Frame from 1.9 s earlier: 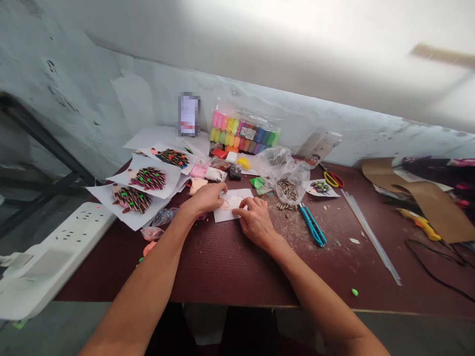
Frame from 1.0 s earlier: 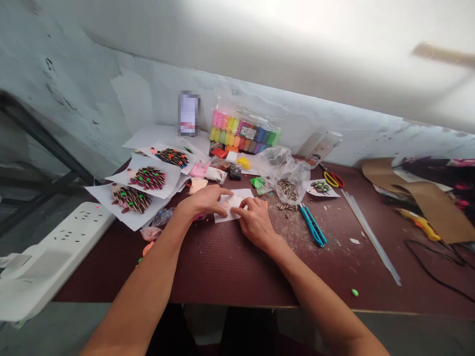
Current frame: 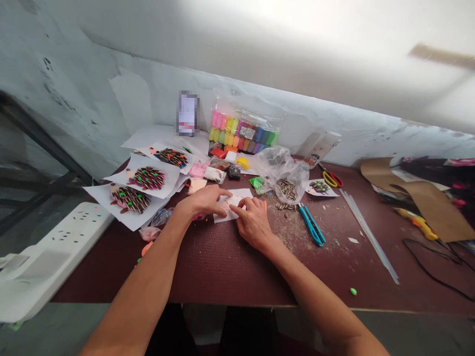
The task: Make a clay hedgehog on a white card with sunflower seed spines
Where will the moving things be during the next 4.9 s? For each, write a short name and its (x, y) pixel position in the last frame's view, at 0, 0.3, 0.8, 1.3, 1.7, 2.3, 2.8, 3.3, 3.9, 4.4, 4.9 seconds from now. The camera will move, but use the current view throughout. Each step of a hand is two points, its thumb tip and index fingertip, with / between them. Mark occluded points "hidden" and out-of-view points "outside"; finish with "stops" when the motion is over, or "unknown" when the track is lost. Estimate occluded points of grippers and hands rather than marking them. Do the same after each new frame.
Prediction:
right hand: (238, 214)/(228, 209) (236, 215)/(228, 210) (238, 215)/(229, 210) (242, 210)/(233, 209) (246, 206)/(236, 203) (245, 210)/(237, 206) (250, 208)/(240, 204) (249, 211)/(240, 207) (253, 209)/(240, 203) (246, 213)/(233, 209) (249, 211)/(238, 206)

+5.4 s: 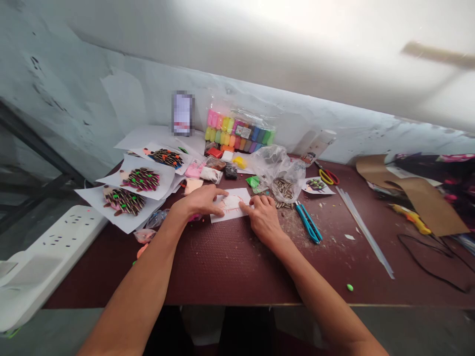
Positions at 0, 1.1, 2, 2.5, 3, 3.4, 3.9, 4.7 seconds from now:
right hand: (248, 209)/(239, 204) (246, 206)/(237, 200) (248, 205)/(236, 199) (252, 205)/(242, 197) (245, 200)/(235, 197) (244, 200)/(232, 196) (241, 202)/(232, 198) (245, 202)/(231, 194)

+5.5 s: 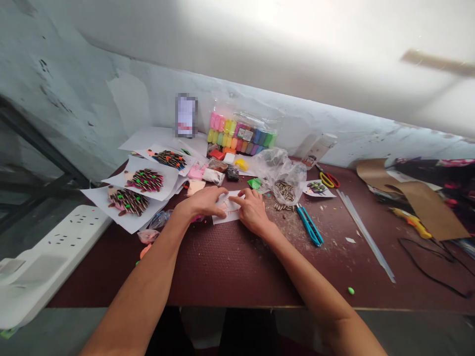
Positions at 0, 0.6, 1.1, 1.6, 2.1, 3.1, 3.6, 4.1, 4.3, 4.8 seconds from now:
right hand: (240, 204)/(227, 197) (237, 205)/(225, 200) (237, 203)/(227, 200) (237, 204)/(226, 199) (233, 204)/(224, 200) (233, 206)/(223, 201) (238, 211)/(227, 204) (240, 213)/(228, 209) (239, 212)/(227, 205) (239, 208)/(229, 201)

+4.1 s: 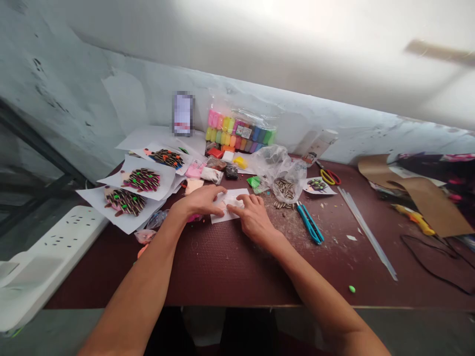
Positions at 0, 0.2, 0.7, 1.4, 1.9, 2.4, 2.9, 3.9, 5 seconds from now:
right hand: (240, 212)/(227, 207) (238, 210)/(226, 204) (238, 207)/(228, 200) (235, 207)/(225, 202) (237, 204)/(225, 198) (232, 206)/(223, 201) (235, 204)/(227, 199) (237, 203)/(231, 197) (251, 205)/(242, 195)

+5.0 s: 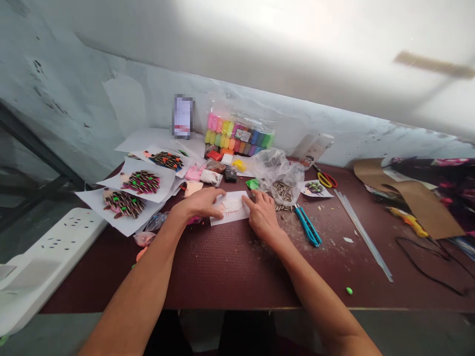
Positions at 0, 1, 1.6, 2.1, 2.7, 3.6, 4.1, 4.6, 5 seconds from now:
right hand: (249, 207)/(240, 197) (246, 208)/(239, 201) (242, 211)/(232, 202) (244, 211)/(240, 204) (253, 208)/(246, 201) (246, 210)/(238, 202) (249, 211)/(241, 206) (245, 214)/(236, 207) (248, 214)/(241, 206)

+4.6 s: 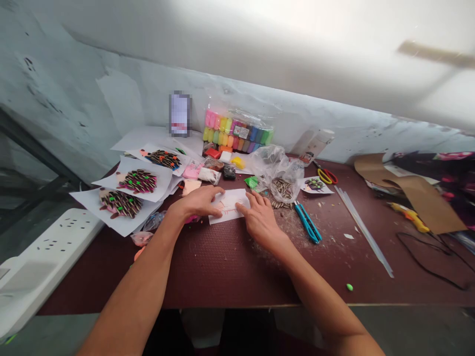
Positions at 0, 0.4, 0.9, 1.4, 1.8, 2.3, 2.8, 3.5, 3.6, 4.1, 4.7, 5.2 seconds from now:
right hand: (244, 212)/(235, 205) (247, 211)/(240, 204) (251, 208)/(245, 200) (250, 208)/(242, 198) (248, 207)/(239, 198) (246, 209)/(234, 199) (240, 214)/(226, 208) (240, 212)/(228, 207) (240, 211)/(229, 207) (238, 214)/(225, 208) (236, 212)/(224, 205) (230, 207)/(221, 201)

